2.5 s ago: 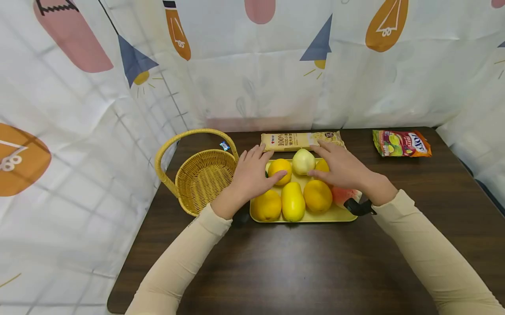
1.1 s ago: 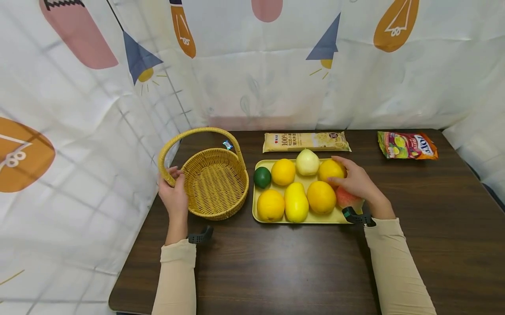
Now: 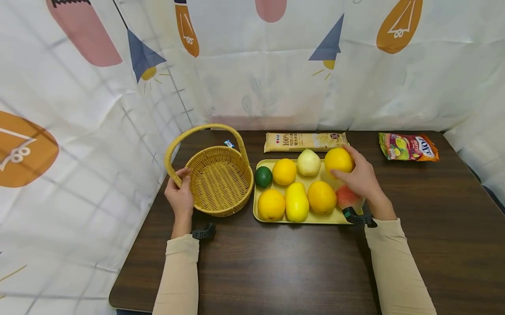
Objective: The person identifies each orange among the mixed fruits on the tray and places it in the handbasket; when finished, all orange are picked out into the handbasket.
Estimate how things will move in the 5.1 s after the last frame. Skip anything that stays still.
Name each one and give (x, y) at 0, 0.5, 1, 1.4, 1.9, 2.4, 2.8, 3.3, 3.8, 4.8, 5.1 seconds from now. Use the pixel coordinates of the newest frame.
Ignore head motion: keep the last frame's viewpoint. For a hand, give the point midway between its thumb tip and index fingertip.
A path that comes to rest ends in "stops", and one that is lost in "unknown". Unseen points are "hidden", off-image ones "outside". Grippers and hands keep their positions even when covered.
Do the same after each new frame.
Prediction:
orange: (339, 162) (312, 161) (266, 179) (228, 185) (211, 190) (208, 189) (208, 186) (208, 183) (213, 180) stops
right hand: (333, 156) (306, 154) (255, 176) (215, 183) (199, 187) (195, 185) (197, 181) (200, 182) (215, 184) (261, 187) (262, 195)

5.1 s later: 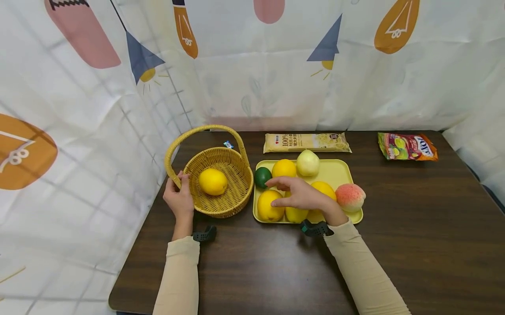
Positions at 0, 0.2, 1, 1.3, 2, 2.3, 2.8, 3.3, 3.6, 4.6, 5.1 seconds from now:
orange: (271, 206) (271, 206) (270, 207) (269, 207) (263, 193) (254, 191) (235, 197) (222, 195) (218, 195) (222, 196) (226, 197)
right hand: (261, 195) (260, 199) (257, 207) (255, 207) (248, 193) (242, 190) (222, 196) (208, 193) (203, 193) (207, 193) (226, 185)

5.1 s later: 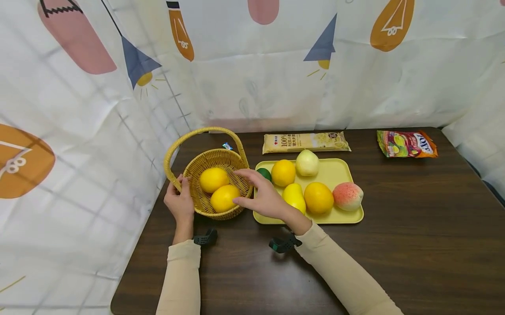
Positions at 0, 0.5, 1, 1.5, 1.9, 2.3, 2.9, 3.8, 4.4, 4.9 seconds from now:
orange: (319, 198) (319, 198) (319, 198) (319, 198) (319, 198) (319, 198) (317, 199) (317, 197) (316, 187) (313, 178)
right hand: (225, 188) (250, 175) (271, 166) (293, 180) (311, 181) (314, 189) (308, 197) (307, 195) (308, 183) (305, 175)

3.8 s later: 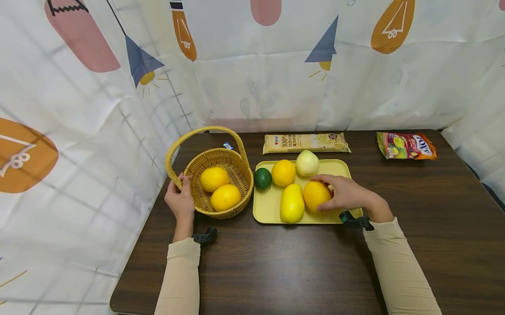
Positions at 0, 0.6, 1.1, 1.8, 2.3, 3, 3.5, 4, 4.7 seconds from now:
orange: (316, 196) (316, 185) (313, 177) (286, 182) (268, 180) (248, 180) (244, 179) (239, 177) (232, 174)
right hand: (307, 194) (307, 183) (305, 175) (277, 179) (258, 177) (237, 178) (232, 177) (225, 175) (233, 175)

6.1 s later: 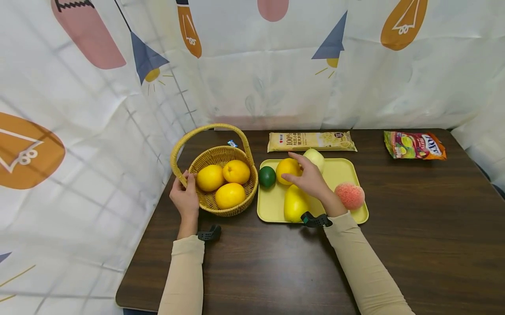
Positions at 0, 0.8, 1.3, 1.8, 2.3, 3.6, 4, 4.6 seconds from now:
orange: (287, 171) (288, 171) (288, 171) (290, 167) (283, 160) (230, 177) (223, 176) (214, 176)
right hand: (279, 164) (277, 169) (279, 169) (282, 163) (275, 157) (218, 175) (210, 174) (210, 176)

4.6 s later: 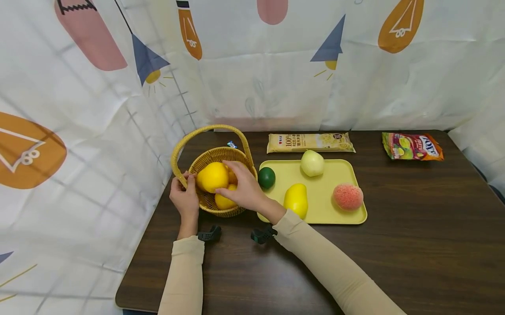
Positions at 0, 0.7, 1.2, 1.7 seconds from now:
orange: (214, 177) (206, 184) stops
left hand: (180, 174) (179, 174) (175, 173) (170, 166)
right hand: (210, 176) (230, 183) (248, 180) (270, 179)

